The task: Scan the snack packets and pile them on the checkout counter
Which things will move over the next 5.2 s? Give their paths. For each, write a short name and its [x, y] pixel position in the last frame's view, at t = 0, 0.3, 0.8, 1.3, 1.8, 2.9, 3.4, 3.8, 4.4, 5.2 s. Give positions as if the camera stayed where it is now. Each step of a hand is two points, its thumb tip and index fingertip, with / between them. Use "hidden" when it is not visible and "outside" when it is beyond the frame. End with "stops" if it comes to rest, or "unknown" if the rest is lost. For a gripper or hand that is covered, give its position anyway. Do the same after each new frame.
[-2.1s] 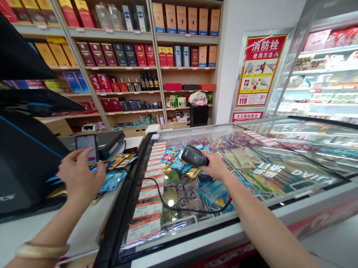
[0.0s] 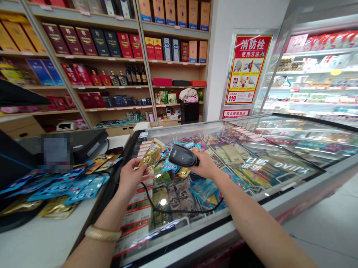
black barcode scanner: [183, 156] [183, 157] [183, 157] [184, 157] [183, 156] [182, 157] [181, 158] [179, 162] [178, 163] [183, 159]
gold snack packet: [152, 155] [151, 154] [126, 147] [5, 186] [12, 186] stops
blue snack packet: [153, 160] [153, 160] [153, 160] [153, 160] [153, 160] [152, 160] [140, 151] [139, 154] [143, 156] [117, 152]
left hand: [150, 162]/[144, 164] [149, 162]/[144, 162] [117, 158]/[115, 157] outside [22, 191]/outside [147, 164]/[148, 171] [148, 158]/[146, 157] [149, 160]/[146, 158] [151, 163]/[147, 162] [110, 160]/[112, 158]
right hand: [188, 167]/[187, 163] [188, 167]/[187, 162] [189, 167]/[185, 162] [190, 167]/[188, 163] [187, 166]/[185, 160] [187, 167]/[187, 163] [186, 168]/[186, 164] [185, 172]/[183, 168] [183, 174]/[181, 169] [188, 168]/[185, 165]

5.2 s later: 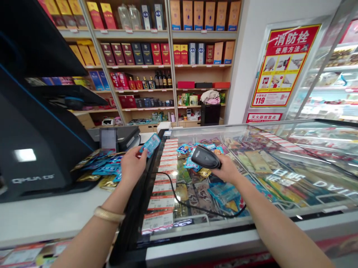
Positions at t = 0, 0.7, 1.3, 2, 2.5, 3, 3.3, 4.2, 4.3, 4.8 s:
blue snack packet: [151, 144] [120, 151] [88, 157] stops
blue snack packet: [191, 164] [191, 164] [191, 164] [191, 164] [175, 150] [176, 150] [175, 149] [146, 156] [110, 178] [91, 185]

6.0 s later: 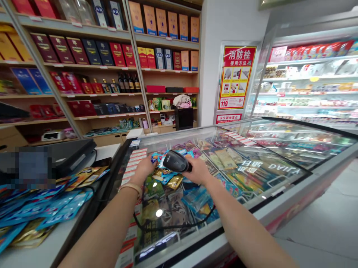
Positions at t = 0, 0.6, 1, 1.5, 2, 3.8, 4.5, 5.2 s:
black barcode scanner: [177, 162] [174, 164] [169, 171] [166, 175] [167, 174] [179, 160] [181, 156] [172, 167]
blue snack packet: [156, 159] [138, 165] [133, 167] [136, 169] [136, 169] [23, 216] stops
blue snack packet: [165, 164] [165, 164] [165, 164] [165, 164] [165, 164] [165, 164] [166, 163] [142, 169]
left hand: [156, 162]/[155, 158] [142, 171]/[141, 172] [143, 172]/[138, 171] stops
right hand: [181, 172]/[180, 165] [179, 175]/[177, 169] [175, 181]/[174, 178] [172, 186]/[171, 181] [172, 186]/[169, 179] [182, 171]/[180, 166] [184, 167]/[184, 163] [177, 179]/[173, 171]

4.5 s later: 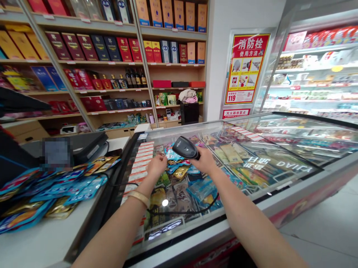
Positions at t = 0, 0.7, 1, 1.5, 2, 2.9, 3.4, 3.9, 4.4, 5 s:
black barcode scanner: [186, 148] [177, 158] [176, 162] [177, 161] [179, 159] [180, 159] [180, 158] [185, 150] [188, 146] [184, 148]
blue snack packet: [171, 155] [149, 159] [149, 159] [150, 160] [143, 161] [44, 240] [54, 227] stops
gold snack packet: hidden hidden hidden hidden [164, 168] [164, 168] [164, 168] [164, 168] [177, 154] [154, 155]
left hand: [166, 158]/[165, 162] [140, 157]/[138, 163] [141, 157]/[139, 163] [140, 158]/[139, 163] [131, 159]/[130, 163] [13, 245]/[13, 257] [59, 242]/[50, 233] unknown
right hand: [188, 159]/[188, 155] [182, 169]/[177, 162] [182, 172]/[178, 167] [182, 171]/[178, 165] [184, 170]/[178, 163] [185, 169]/[180, 163] [184, 169]/[178, 160] [188, 161]/[186, 156] [190, 156]/[189, 151] [187, 160]/[186, 154]

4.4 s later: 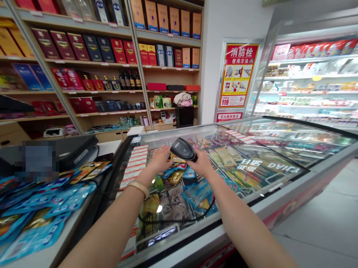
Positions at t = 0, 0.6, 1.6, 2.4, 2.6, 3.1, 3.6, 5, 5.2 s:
black barcode scanner: [183, 150] [180, 152] [173, 162] [177, 159] [179, 159] [179, 158] [194, 142] [187, 154] [185, 156]
gold snack packet: [172, 158] [148, 159] [145, 162] [51, 215] [52, 233] [58, 231] [43, 236] stops
left hand: [172, 160]/[172, 149] [145, 164]/[147, 163] [142, 170]/[143, 167] [39, 215]/[38, 213] [35, 225]/[40, 227] [35, 220]/[38, 223] [127, 175]/[125, 168] unknown
right hand: [186, 160]/[185, 155] [182, 164]/[182, 158] [177, 173]/[173, 165] [182, 170]/[179, 164] [182, 169]/[180, 164] [183, 168]/[180, 162] [196, 152]/[194, 148] [192, 164]/[189, 161] [190, 166]/[188, 163]

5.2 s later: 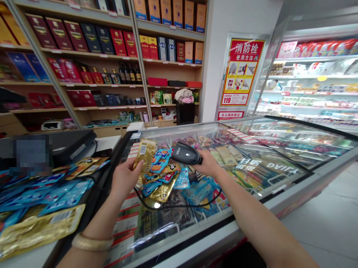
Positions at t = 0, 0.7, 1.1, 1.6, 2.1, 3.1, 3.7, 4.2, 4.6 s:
black barcode scanner: [186, 154] [183, 158] [185, 157] [177, 166] [176, 168] [184, 159] [187, 153] stops
gold snack packet: [144, 156] [147, 158] [127, 155] [115, 177] [122, 178] [27, 230] [34, 230] stops
left hand: [143, 163]/[144, 161] [144, 165]/[145, 163] [126, 162]/[127, 159] [120, 179]/[121, 175] [124, 179]/[125, 176] [24, 218]/[30, 213] [44, 188]/[42, 182] [146, 170]/[154, 161] [134, 163]/[139, 160]
right hand: [191, 165]/[189, 161] [189, 168]/[186, 164] [189, 167]/[185, 161] [179, 179]/[176, 173] [179, 180]/[176, 174] [186, 170]/[183, 165] [190, 164]/[188, 160] stops

